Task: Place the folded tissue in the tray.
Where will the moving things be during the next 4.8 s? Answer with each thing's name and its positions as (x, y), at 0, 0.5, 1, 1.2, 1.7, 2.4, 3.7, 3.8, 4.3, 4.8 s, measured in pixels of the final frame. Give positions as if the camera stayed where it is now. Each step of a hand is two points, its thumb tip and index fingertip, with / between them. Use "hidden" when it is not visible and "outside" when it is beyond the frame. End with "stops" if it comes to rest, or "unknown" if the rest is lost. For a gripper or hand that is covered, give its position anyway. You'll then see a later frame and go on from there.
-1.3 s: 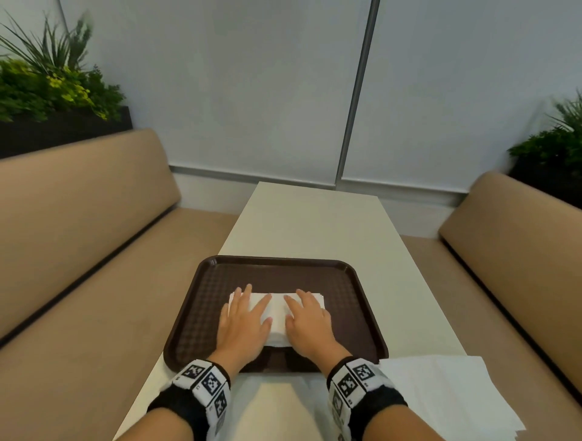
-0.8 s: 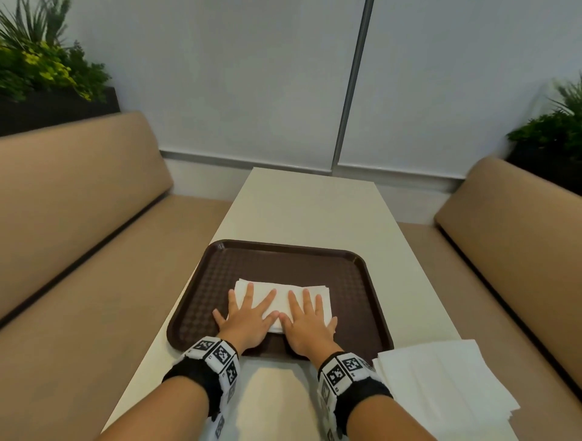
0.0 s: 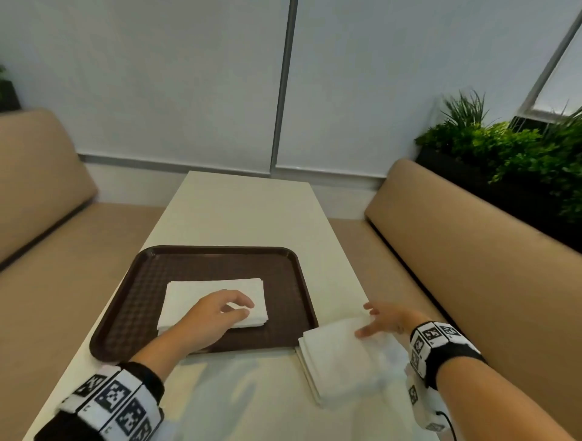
stack of white folded tissues: (353, 356) (349, 361) (359, 371) (349, 368) (259, 334) (229, 371) (218, 273) (216, 275) (217, 290) (219, 294)
left hand: (247, 308)/(254, 308) (246, 315)/(253, 317) (278, 355)/(278, 336) (311, 393)/(278, 326) (228, 368)/(214, 295) (196, 391)/(189, 341) (182, 265)/(175, 250) (182, 269)/(175, 256) (177, 287)/(170, 279) (205, 328)/(223, 266)
right hand: (357, 337)/(367, 309) (356, 352)/(365, 332) (375, 362)/(372, 347) (365, 345)/(359, 330) (311, 320)/(297, 304) (274, 378)/(277, 322) (261, 274)/(266, 249) (256, 278)/(263, 254) (252, 290)/(268, 263) (247, 291)/(251, 269)

